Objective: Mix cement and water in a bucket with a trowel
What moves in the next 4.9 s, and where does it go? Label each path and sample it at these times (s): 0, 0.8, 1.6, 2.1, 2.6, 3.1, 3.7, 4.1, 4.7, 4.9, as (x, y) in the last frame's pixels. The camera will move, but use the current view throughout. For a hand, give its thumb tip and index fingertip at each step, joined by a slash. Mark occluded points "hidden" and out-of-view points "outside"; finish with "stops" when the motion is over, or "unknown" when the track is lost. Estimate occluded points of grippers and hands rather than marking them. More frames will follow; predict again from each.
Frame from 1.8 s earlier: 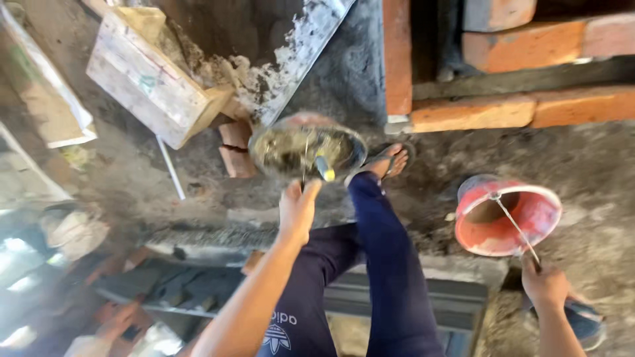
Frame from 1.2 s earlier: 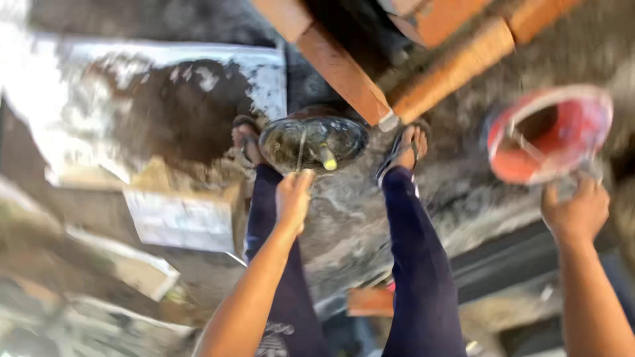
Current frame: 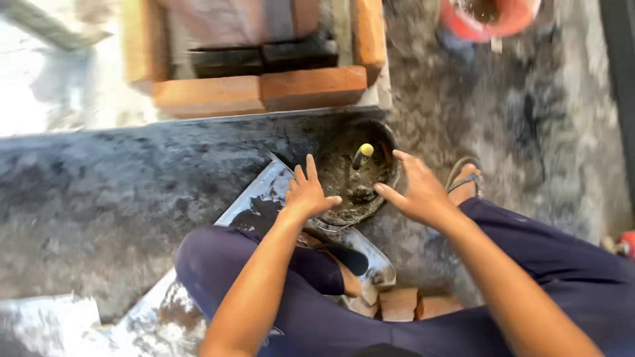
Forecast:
dark cement bucket: (352, 171) (344, 200) (308, 205) (342, 187) (340, 177) (337, 177) (339, 180) (344, 192) (341, 182) (339, 182)
yellow-tipped trowel: (358, 160) (364, 166) (356, 145) (355, 193) (361, 191) (341, 162) (341, 169) (346, 186) (370, 191) (360, 190)
left hand: (340, 202)/(307, 159) (363, 231)/(300, 217) (336, 246)/(293, 207) (360, 237)/(306, 207) (356, 236)/(301, 209) (351, 232)/(297, 211) (354, 235)/(299, 213) (357, 237)/(302, 215) (356, 234)/(301, 212) (357, 240)/(301, 213)
right hand: (378, 187)/(392, 152) (409, 144)/(402, 149) (357, 124)/(360, 134) (350, 176)/(361, 183) (379, 163)/(388, 176) (354, 140)/(362, 154) (353, 140)/(351, 156) (342, 160)/(347, 171) (397, 163)/(406, 179) (371, 161)/(379, 172)

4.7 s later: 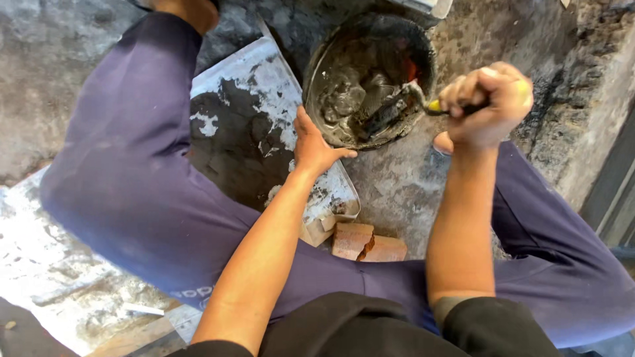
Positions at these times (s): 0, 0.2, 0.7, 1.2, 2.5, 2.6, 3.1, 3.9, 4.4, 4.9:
yellow-tipped trowel: (422, 102) (393, 101) (412, 47) (384, 84) (413, 39) (407, 28) (385, 94) (391, 98) (386, 61) (386, 104)
right hand: (468, 77)/(468, 101) (417, 68)/(422, 86) (436, 30)/(432, 56) (409, 54)/(401, 72) (438, 14)/(428, 44) (428, 10)/(413, 39) (403, 65)/(398, 82) (419, 64)/(423, 88) (409, 25)/(397, 48) (402, 72)/(398, 90)

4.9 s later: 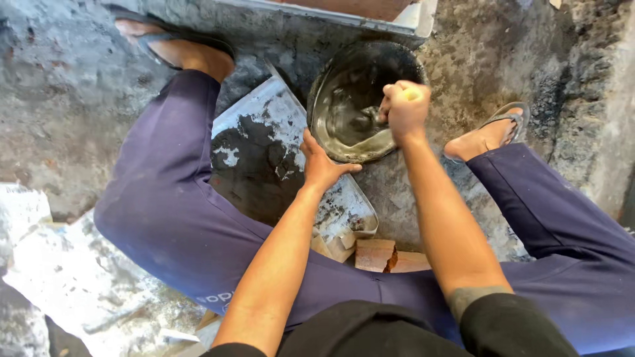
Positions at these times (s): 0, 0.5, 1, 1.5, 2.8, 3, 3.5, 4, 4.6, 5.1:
yellow-tipped trowel: (380, 115) (377, 111) (351, 88) (344, 121) (380, 107) (378, 112) (397, 119) (369, 74) (393, 112) (404, 118)
right hand: (390, 84)/(389, 101) (397, 82)/(401, 99) (349, 65)/(352, 75) (346, 111)/(358, 115) (399, 79)/(392, 93) (396, 79)/(392, 92) (415, 90)/(416, 106) (385, 41)/(374, 69) (416, 78)/(416, 90) (433, 87)/(427, 115)

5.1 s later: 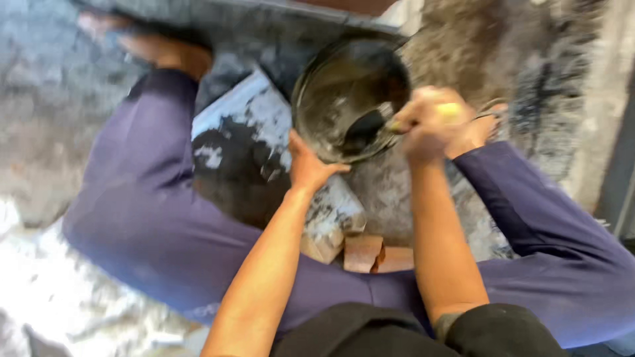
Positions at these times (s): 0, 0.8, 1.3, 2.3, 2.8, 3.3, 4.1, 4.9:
yellow-tipped trowel: (390, 124) (357, 110) (333, 86) (353, 56) (368, 115) (365, 113) (356, 121) (381, 63)
right hand: (419, 92)/(413, 121) (379, 84)/(380, 106) (344, 77)/(343, 98) (345, 49)/(350, 82) (383, 89)/(374, 114) (376, 90)/(372, 117) (359, 100)/(358, 120) (384, 61)/(384, 80)

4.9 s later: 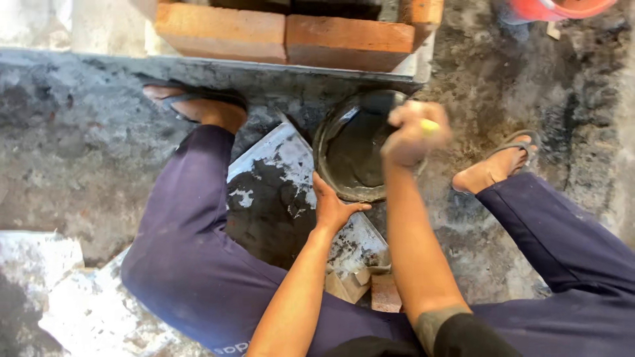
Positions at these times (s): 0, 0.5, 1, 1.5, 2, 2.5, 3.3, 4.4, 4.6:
yellow-tipped trowel: (397, 111) (376, 165) (382, 146) (382, 142) (386, 117) (375, 153) (396, 145) (382, 162) (392, 131)
right hand: (400, 109)/(401, 126) (379, 156)/(389, 168) (397, 126)/(399, 146) (389, 126)/(384, 144) (382, 111)/(380, 134) (385, 138)/(384, 155) (404, 126)/(398, 142) (398, 139)/(394, 159) (401, 113)/(399, 143)

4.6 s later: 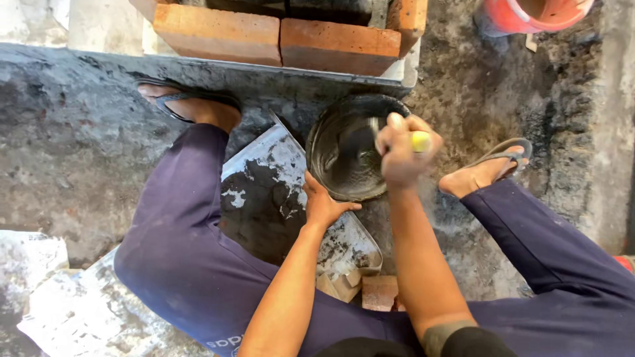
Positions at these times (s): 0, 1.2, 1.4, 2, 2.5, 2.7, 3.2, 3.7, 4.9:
dark cement bucket: (361, 149) (358, 151) (360, 146) (351, 150) (341, 144) (345, 144) (356, 147) (353, 150) (355, 145)
yellow-tipped trowel: (378, 133) (345, 146) (358, 151) (333, 145) (387, 149) (367, 125) (363, 167) (369, 135) (361, 167)
left hand: (362, 211)/(306, 173) (359, 206)/(310, 169) (358, 199)/(304, 164) (317, 177)/(295, 183) (340, 188)/(289, 165) (342, 186)/(293, 165) (351, 193)/(301, 169) (350, 193)/(298, 170) (352, 193)/(302, 163)
right hand: (387, 116)/(385, 144) (344, 132)/(349, 145) (356, 144)/(366, 155) (327, 129)/(340, 142) (380, 122)/(388, 146) (366, 95)/(376, 121) (365, 143)/(372, 160) (364, 101)/(369, 125) (362, 145)/(369, 164)

